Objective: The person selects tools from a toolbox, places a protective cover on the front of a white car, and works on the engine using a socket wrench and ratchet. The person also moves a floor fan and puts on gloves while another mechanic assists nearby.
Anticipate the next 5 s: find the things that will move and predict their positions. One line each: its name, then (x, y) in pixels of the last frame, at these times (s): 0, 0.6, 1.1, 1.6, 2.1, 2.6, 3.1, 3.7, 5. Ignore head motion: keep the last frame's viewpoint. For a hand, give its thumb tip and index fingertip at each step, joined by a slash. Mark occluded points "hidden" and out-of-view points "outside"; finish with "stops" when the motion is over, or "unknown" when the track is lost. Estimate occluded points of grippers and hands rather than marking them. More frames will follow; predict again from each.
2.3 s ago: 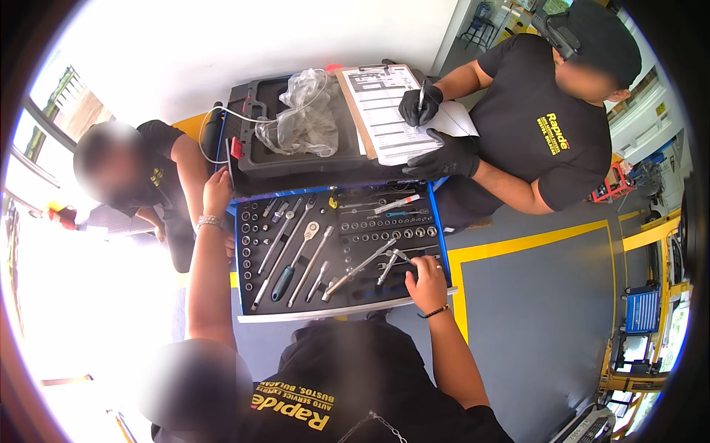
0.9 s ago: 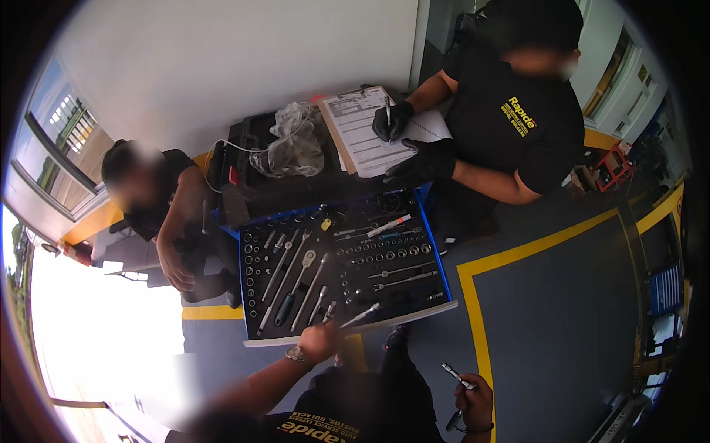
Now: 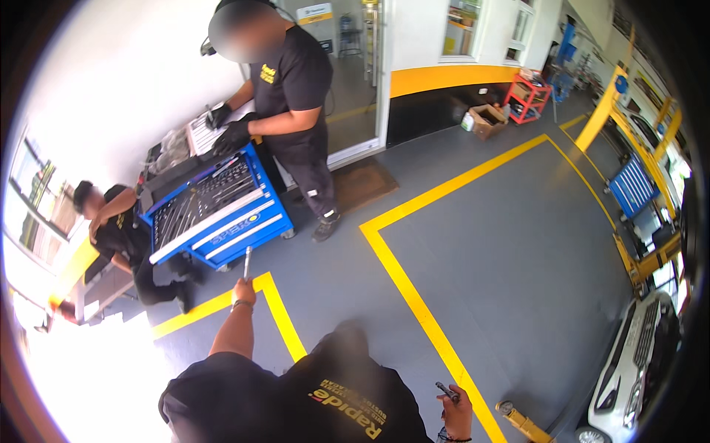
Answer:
long chrome socket wrench: (246, 269) (499, 260) (554, 277) (563, 259) (593, 287) (575, 346) (584, 191) (617, 165) (590, 125)
ratchet with dark grip: (451, 395) (555, 367) (613, 322) (630, 308) (641, 278) (633, 236) (641, 206) (618, 168) (592, 130)
left hand: (245, 280)/(240, 285) (492, 267)/(489, 268) (554, 280)/(548, 276) (565, 264)/(556, 260) (595, 290)/(588, 292) (576, 343)/(574, 352) (586, 191)/(585, 197) (618, 165)/(619, 169) (589, 125)/(591, 128)
right hand: (439, 396)/(445, 388) (552, 365)/(553, 367) (614, 318)/(612, 325) (629, 304)/(629, 306) (639, 277)/(637, 276) (633, 238)/(632, 235) (640, 203)/(639, 204) (619, 170)/(618, 167) (613, 140)/(613, 140)

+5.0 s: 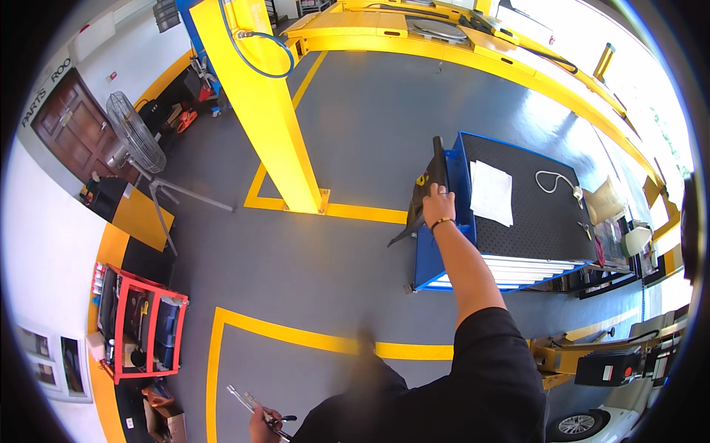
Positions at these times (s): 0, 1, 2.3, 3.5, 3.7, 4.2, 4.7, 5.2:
long chrome socket wrench: (253, 411) outside outside hidden hidden hidden hidden hidden
ratchet with dark grip: (273, 421) outside hidden hidden hidden hidden hidden hidden
black fender cover with logos: (427, 190) outside outside hidden hidden hidden outside outside
left hand: (253, 405)/(265, 413) outside outside unknown
right hand: (429, 202)/(431, 198) outside outside unknown

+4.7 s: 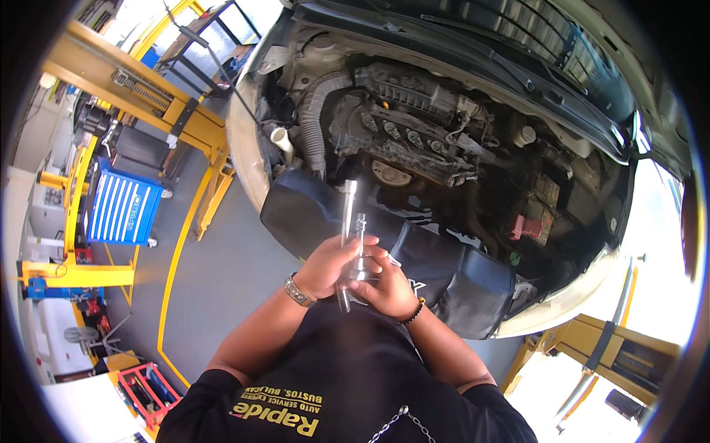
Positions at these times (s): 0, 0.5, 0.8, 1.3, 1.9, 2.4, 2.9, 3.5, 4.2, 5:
long chrome socket wrench: (346, 238) (364, 247) (367, 251) (347, 250) stops
ratchet with dark grip: (359, 271) (429, 283) (427, 283) (417, 132) (405, 127) (403, 125) (382, 117) (384, 140) (349, 138) (381, 152)
left hand: (356, 236)/(375, 237) (364, 261)/(364, 254) (356, 277)/(368, 267) (329, 269)/(338, 249) stops
right hand: (349, 287)/(363, 246) (419, 286)/(427, 269) (420, 276)/(424, 268) (402, 128)/(414, 124) (393, 126)/(403, 120) (390, 124)/(404, 121) (369, 113)/(381, 110) (373, 122)/(373, 109) (366, 103)/(361, 108) (364, 113)/(369, 122)

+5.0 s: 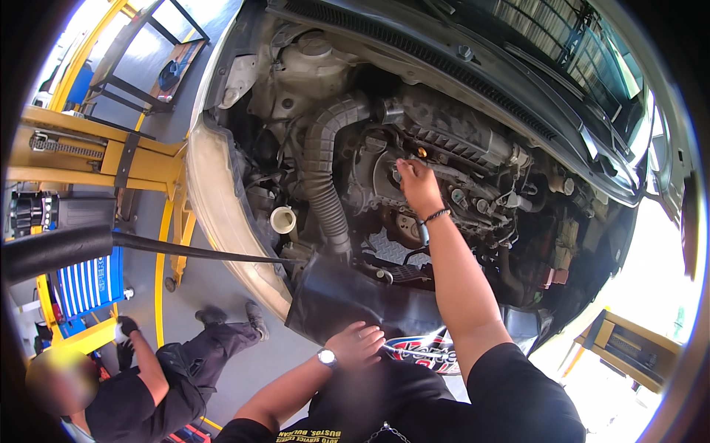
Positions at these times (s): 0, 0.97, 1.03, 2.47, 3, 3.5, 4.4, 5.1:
ratchet with dark grip: (415, 210) (398, 163) (436, 170) (515, 90) (495, 73) (511, 85) stops
short chrome socket extension: hidden hidden hidden (335, 302) (359, 192) (388, 161) (391, 163) (385, 167)
left hand: (378, 356)/(383, 340) (378, 356)/(382, 341) (377, 355)/(381, 341) (338, 309)/(342, 302) (361, 197)/(360, 188) (389, 166)/(391, 157) stops
right hand: (394, 163)/(395, 168) (386, 165)/(395, 168) (386, 166)/(397, 164) (504, 93)/(492, 72) (496, 87)/(478, 65) (416, 151)/(421, 150) (392, 166)/(394, 160) (391, 168)/(393, 162)

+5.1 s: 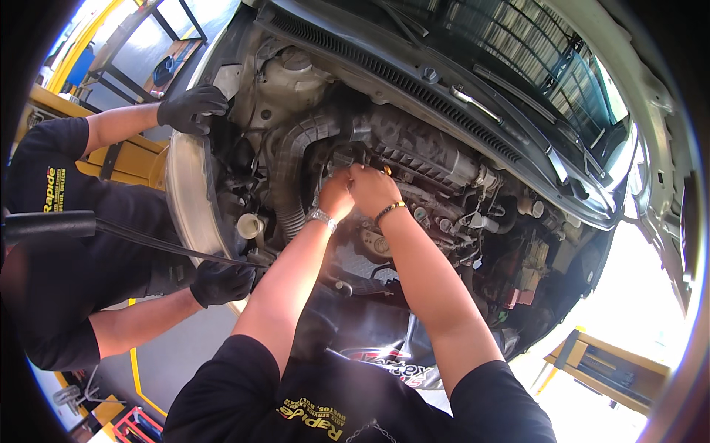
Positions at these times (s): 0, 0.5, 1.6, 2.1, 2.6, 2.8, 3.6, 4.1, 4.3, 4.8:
short chrome socket extension: (351, 183) (355, 183) (354, 179) hidden hidden hidden hidden (361, 179) (358, 178) (379, 195)
right hand: (355, 184)/(358, 178) (355, 185)/(360, 176) (353, 185)/(361, 180) (354, 187)/(358, 179) (354, 189)/(357, 179) (357, 189)/(357, 183) (355, 186)/(355, 178) (363, 181)/(365, 174) (363, 183)/(363, 178) (387, 200)/(388, 193)

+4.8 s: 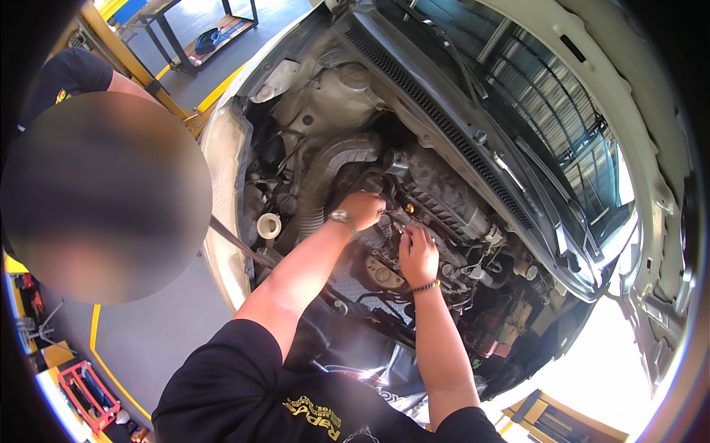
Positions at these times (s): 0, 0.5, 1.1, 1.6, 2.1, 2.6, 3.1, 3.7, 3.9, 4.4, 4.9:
long chrome socket wrench: (346, 372) (346, 372) (340, 377) (329, 360) (349, 359) (342, 362) (352, 384) hidden hidden hidden hidden
short chrome socket extension: (399, 229) (419, 326) (378, 389) (347, 365) (389, 387) (373, 381) hidden hidden hidden hidden hidden
left hand: (378, 212)/(379, 209) (451, 110)/(445, 99) (322, 368)/(324, 363) (315, 369)/(325, 363) (343, 369)/(356, 362) (346, 376)/(360, 363) (367, 402)/(383, 396) outside outside/(345, 435) outside outside
right hand: (406, 236)/(408, 230) (424, 334)/(426, 328) (387, 399)/(386, 391) (353, 379)/(353, 371) (394, 396)/(396, 389) (374, 389)/(381, 383) (384, 441)/(388, 440) outside outside outside outside

